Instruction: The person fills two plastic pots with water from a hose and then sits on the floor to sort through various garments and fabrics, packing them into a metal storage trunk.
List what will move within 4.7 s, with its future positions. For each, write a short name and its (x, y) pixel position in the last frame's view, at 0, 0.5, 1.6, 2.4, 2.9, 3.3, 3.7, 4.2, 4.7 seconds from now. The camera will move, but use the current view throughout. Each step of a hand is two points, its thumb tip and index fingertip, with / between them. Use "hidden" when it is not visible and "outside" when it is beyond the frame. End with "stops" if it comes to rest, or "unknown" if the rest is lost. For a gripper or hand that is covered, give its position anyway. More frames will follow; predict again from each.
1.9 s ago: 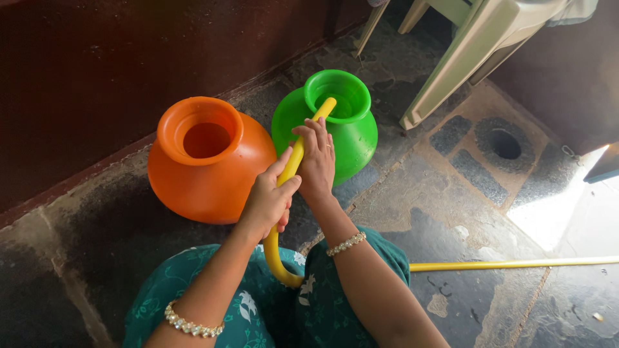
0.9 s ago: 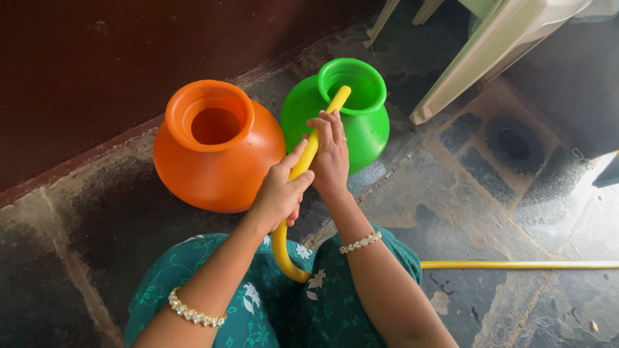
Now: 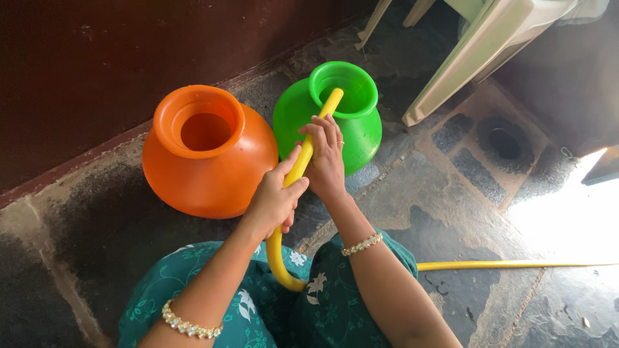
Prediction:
yellow hose: (299, 166) (291, 167) (293, 165) (297, 168) (298, 168) (323, 157) (387, 171) (440, 166) (435, 156)
left hand: (306, 181)/(300, 145) (299, 188)/(293, 148) (299, 190)/(293, 154) (303, 192)/(297, 154) (308, 190)/(300, 154) (335, 165)/(319, 140) (320, 159)/(310, 146) (227, 145)/(229, 146) (223, 143)/(225, 142)
right hand: (301, 148)/(303, 130) (301, 154)/(303, 127) (301, 159)/(303, 125) (305, 155)/(306, 125) (306, 158)/(308, 126) (329, 190)/(317, 176) (372, 176)/(395, 147) (421, 171)/(431, 142) (423, 164)/(435, 138)

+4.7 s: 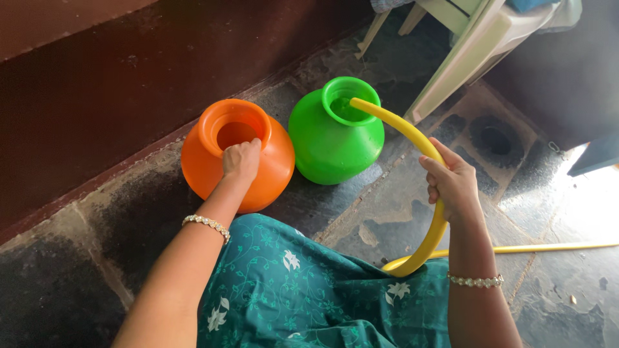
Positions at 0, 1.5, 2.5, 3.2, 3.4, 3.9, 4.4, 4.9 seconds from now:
yellow hose: (432, 155) (432, 169) (375, 176) (301, 194) (301, 187) (303, 192) (301, 194) (318, 207)
orange plastic pot: (238, 155) (247, 74) (241, 87) (235, 160) (229, 159) (235, 154) stops
left hand: (251, 150)/(252, 149) (315, 105)/(310, 105) (292, 118)/(285, 122) (247, 159)/(251, 155) (246, 163)/(248, 155) (243, 157)/(237, 139) (235, 163)/(231, 143) (265, 160)/(257, 137)
right hand: (423, 162)/(431, 141) (433, 177)/(435, 156) (359, 153)/(358, 132) (272, 157)/(283, 146) (272, 158)/(272, 144) (267, 164)/(276, 137) (275, 155)/(283, 136) (340, 149)/(338, 138)

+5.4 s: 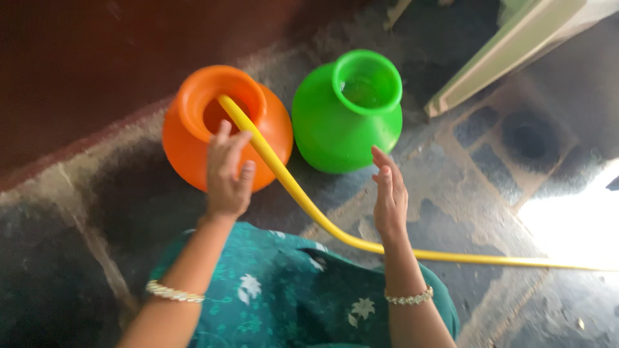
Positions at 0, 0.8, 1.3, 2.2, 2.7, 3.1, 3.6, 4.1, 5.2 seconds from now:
left hand: (249, 160)/(249, 133) (305, 112)/(340, 100) unknown
right hand: (387, 167)/(378, 149) outside/(574, 88) unknown

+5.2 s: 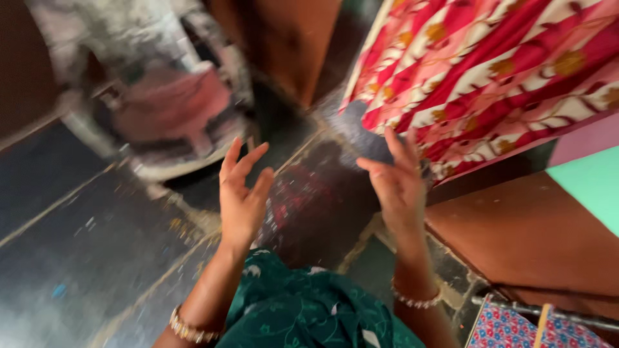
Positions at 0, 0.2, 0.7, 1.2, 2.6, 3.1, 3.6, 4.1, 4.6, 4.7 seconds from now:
red floral curtain: (484, 77) (484, 77) outside (467, 91) hidden hidden hidden outside stops
left hand: (269, 174)/(264, 151) (301, 111)/(284, 84) outside outside outside outside outside outside outside outside
right hand: (378, 172)/(365, 162) (406, 102)/(411, 80) outside outside outside outside outside outside outside outside

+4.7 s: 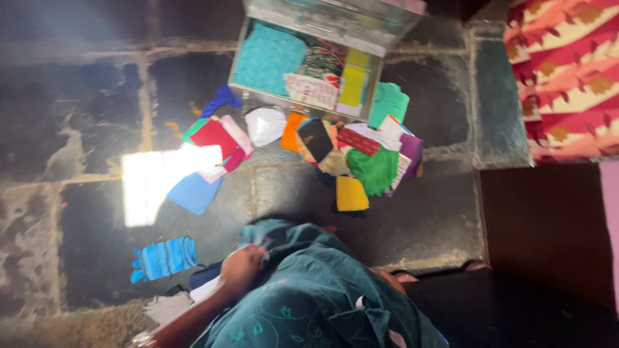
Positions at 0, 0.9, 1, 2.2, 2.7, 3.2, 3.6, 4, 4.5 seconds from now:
red patterned cloth: (359, 141) (359, 141) (350, 136) (360, 96) (351, 81) (358, 92) (361, 92) (362, 91) (367, 96)
left hand: (264, 262)/(260, 254) (306, 176)/(315, 175) (328, 142)/(325, 142) (355, 84)/(361, 63) (338, 64)/(341, 46) (343, 88)/(353, 60) (359, 99)/(366, 68) (369, 97)/(361, 66) (356, 76)/(369, 82)
right hand: (362, 290)/(362, 283) (342, 154)/(342, 148) (359, 145)/(358, 140) (390, 94)/(368, 91) (376, 94)/(375, 89) (376, 96)/(395, 85) (366, 90)/(391, 77) (371, 86)/(392, 77) (377, 92)/(368, 81)

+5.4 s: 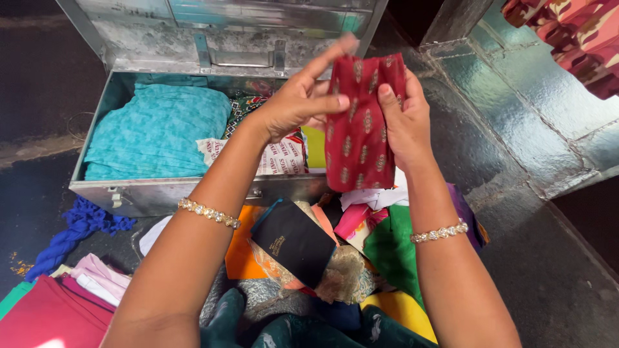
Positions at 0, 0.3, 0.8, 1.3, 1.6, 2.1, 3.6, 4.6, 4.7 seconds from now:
red patterned cloth: (363, 123) (367, 132) (387, 109) (424, 145) (523, 305) outside outside stops
yellow cloth: (399, 312) (399, 312) (399, 312) (399, 312) (399, 312) (399, 312) (403, 319) (515, 313) (515, 313)
left hand: (341, 107)/(343, 43) (337, 122)/(327, 111) (377, 128)/(361, 23) (410, 174)/(412, 70) (486, 325)/(514, 257) outside (359, 281)/(364, 273) (355, 265)/(354, 243) (360, 269)/(359, 238)
right hand: (383, 85)/(388, 64) (382, 92)/(388, 66) (423, 64)/(438, 39) (447, 130)/(425, 115) (518, 311)/(554, 304) outside (386, 338)/(391, 304) (455, 283)/(470, 261) (419, 300)/(429, 259)

